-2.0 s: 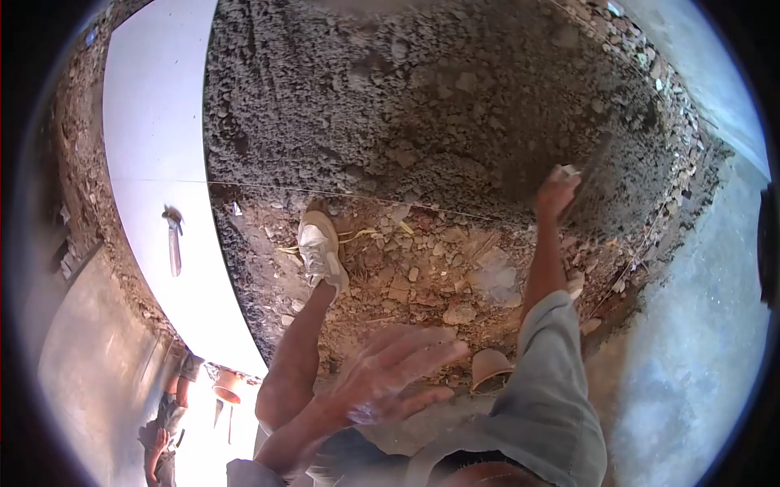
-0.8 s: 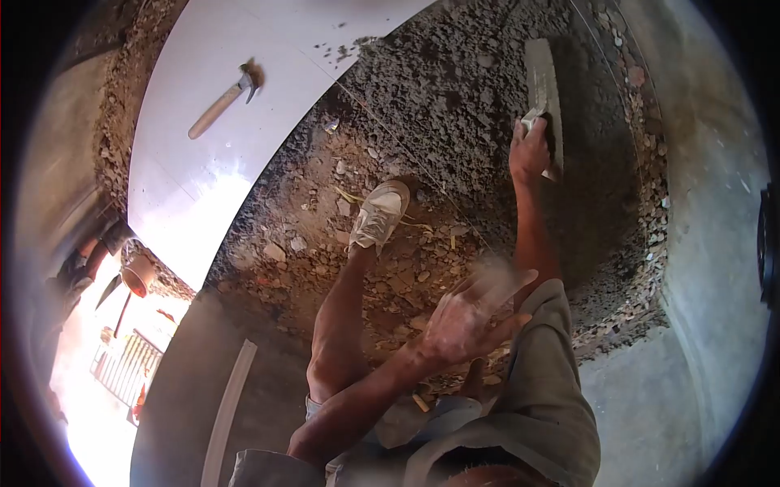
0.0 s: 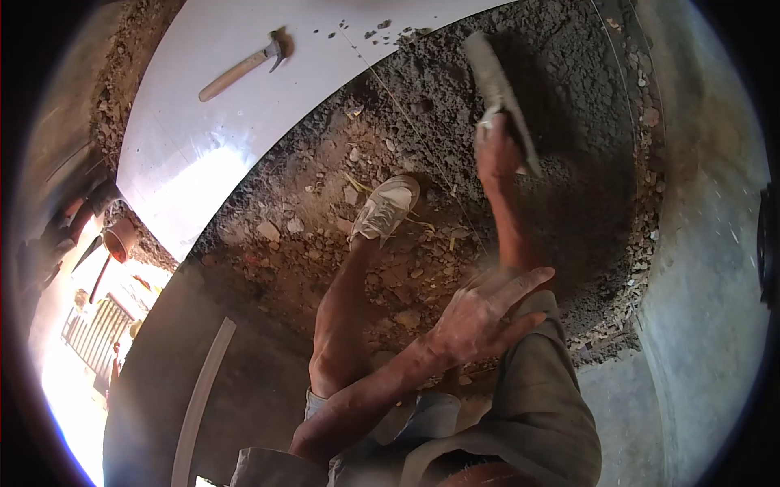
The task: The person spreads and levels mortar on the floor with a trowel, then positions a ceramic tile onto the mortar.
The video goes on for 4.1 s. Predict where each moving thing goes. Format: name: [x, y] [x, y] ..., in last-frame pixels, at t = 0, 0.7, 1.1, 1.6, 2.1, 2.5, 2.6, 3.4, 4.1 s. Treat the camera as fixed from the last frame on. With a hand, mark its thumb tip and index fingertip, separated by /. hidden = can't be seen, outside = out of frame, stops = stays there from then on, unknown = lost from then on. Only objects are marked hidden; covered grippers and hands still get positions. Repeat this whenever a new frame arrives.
rectangular plastering trowel: [502, 100] [458, 21] [505, 110] [473, 108] [453, 119] [458, 117] [474, 125] [445, 113] [445, 97]
left hand: [538, 323]/[544, 271] [516, 289]/[511, 231] [513, 286]/[504, 228] [530, 308]/[524, 255] [516, 300]/[513, 248] [518, 300]/[514, 250] [519, 304]/[516, 253] [482, 268]/[476, 227] [494, 261]/[491, 217]
right hand: [479, 126]/[494, 117] [450, 49]/[458, 37] [487, 138]/[500, 134] [457, 136]/[468, 123] [440, 151]/[451, 140] [440, 149]/[454, 143] [451, 151]/[468, 147] [438, 101]/[459, 99] [438, 94]/[457, 89]

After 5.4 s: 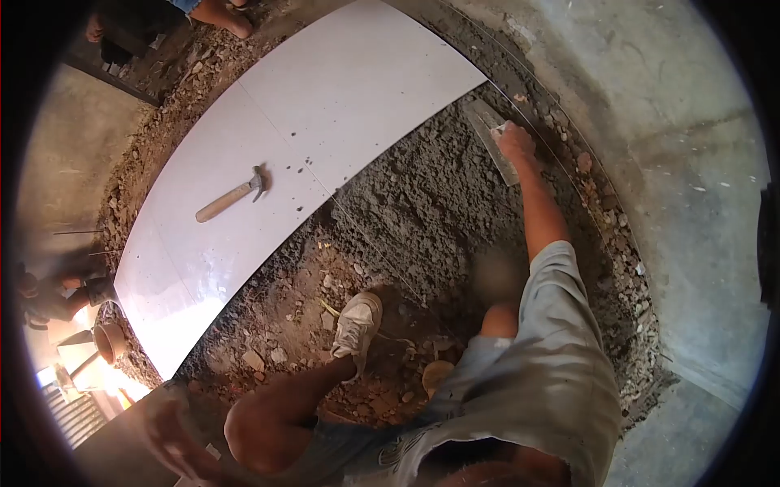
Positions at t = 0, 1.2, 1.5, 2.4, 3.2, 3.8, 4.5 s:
rectangular plastering trowel: [496, 138] [478, 124] [445, 152] [526, 245] [573, 265] [492, 200] [552, 279]
left hand: [170, 412]/[151, 375] [238, 431]/[228, 403] [247, 443]/[238, 411] [268, 405]/[266, 372] [240, 378]/[246, 350] [262, 431]/[263, 391] [246, 449]/[244, 421]
right hand: [495, 131]/[510, 131] [477, 108]/[481, 112] [445, 137]/[448, 139] [537, 245]/[539, 249] [561, 272]/[570, 278] [502, 223]/[505, 211] [567, 294]/[565, 284]

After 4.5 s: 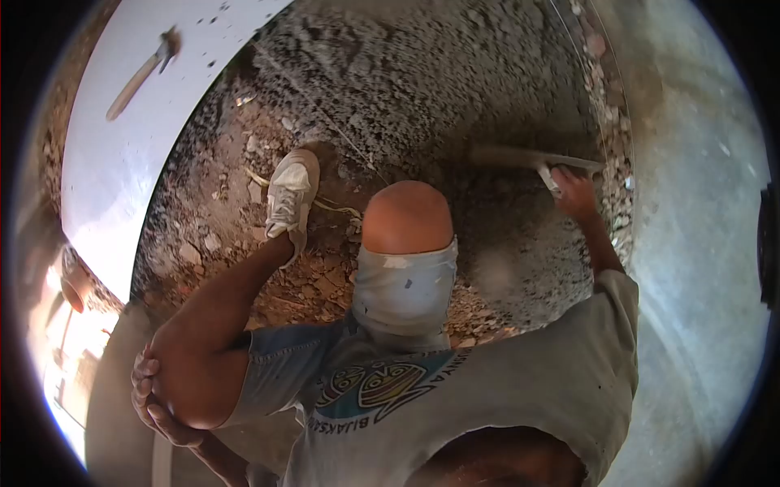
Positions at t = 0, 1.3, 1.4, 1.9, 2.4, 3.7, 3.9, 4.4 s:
rectangular plastering trowel: [539, 159] [508, 78] [539, 119] [591, 212] [577, 194] [558, 142] [576, 224] [477, 24]
left hand: [158, 408]/[147, 372] [245, 338]/[237, 276] [259, 332]/[242, 274] [271, 251]/[285, 198] [305, 224]/[306, 177] [264, 265]/[273, 225] [239, 259]/[240, 220] [217, 309]/[212, 277]
right hand: [554, 183]/[554, 170] [521, 90]/[508, 87] [547, 130]/[534, 125] [602, 226]/[588, 216] [586, 207]/[572, 201] [568, 157]/[565, 145] [582, 232]/[574, 218] [497, 24]/[488, 24]

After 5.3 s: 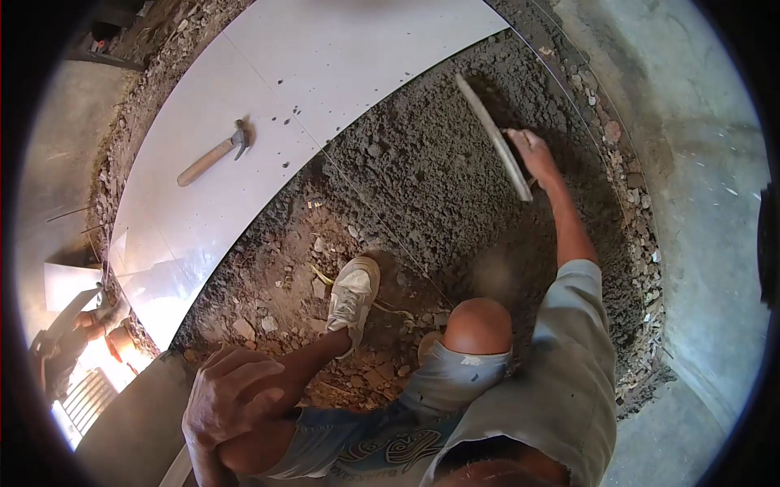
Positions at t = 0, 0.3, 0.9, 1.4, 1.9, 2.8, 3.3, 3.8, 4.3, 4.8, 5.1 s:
rectangular plastering trowel: [496, 136] [483, 107] [546, 171] [562, 201] [544, 161] [585, 312] [558, 287] [574, 344] [548, 232] [414, 215] [441, 214]
left hand: [282, 397]/[273, 369] [291, 394]/[288, 369] [306, 399]/[303, 373] [335, 391]/[325, 365] [353, 376]/[360, 351] [362, 370]/[365, 339] [354, 365]/[346, 334] [387, 353]/[382, 321] [344, 366]/[347, 333] [310, 402]/[307, 371] [296, 399]/[293, 369]
right hand: [513, 131]/[511, 135] [506, 106]/[497, 112] [553, 181]/[543, 174] [572, 211]/[565, 209] [556, 167]/[547, 168] [590, 326]/[588, 323] [561, 301]/[558, 296] [574, 357]/[575, 349] [559, 254]/[569, 242] [426, 235]/[421, 223] [456, 244]/[451, 232]

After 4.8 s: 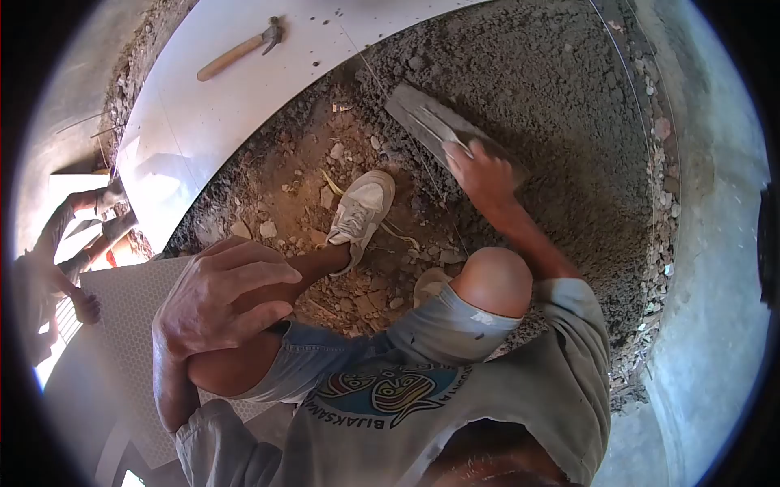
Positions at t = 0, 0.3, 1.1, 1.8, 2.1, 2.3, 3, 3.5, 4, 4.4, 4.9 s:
rectangular plastering trowel: [447, 134] [478, 139] [545, 220] [501, 57] [588, 57] [581, 43] [438, 89] [413, 91] [513, 46] [607, 69] [578, 197]
left hand: [285, 312]/[289, 272] [271, 306]/[275, 270] [311, 297]/[322, 261] [285, 319]/[291, 283] [277, 302]/[285, 267] [273, 294]/[282, 260] [285, 302]/[294, 262] [298, 311]/[302, 271] [277, 307]/[281, 271] [283, 242]/[285, 219] [341, 54]/[353, 63]
right hand: [455, 158]/[453, 144] [487, 174]/[484, 160] [553, 260]/[560, 248] [503, 61]/[502, 53] [599, 39]/[599, 37] [593, 20]/[597, 26] [431, 68]/[435, 65] [414, 70]/[415, 75] [524, 35]/[512, 29] [617, 61]/[613, 52] [590, 211]/[593, 201]

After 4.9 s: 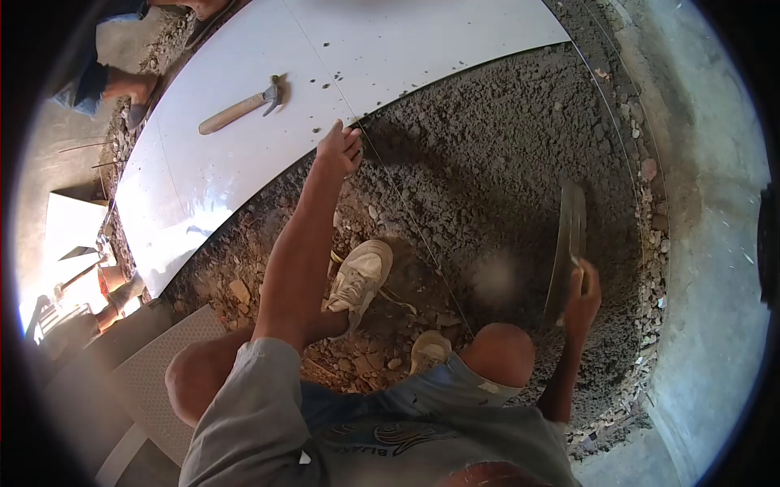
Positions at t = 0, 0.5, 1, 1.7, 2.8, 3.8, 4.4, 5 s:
rectangular plastering trowel: [569, 253] [557, 275] [554, 275] [563, 237] [542, 263] stops
left hand: [340, 121]/[352, 130] [348, 124]/[350, 125] [347, 171]/[351, 169] [386, 178]/[386, 177] outside/[277, 480] outside outside outside
right hand: [580, 271]/[583, 261] [565, 299]/[568, 289] [564, 299]/[567, 288] [564, 271]/[582, 269] outside outside [523, 455]/[527, 454] [515, 446]/[518, 444]

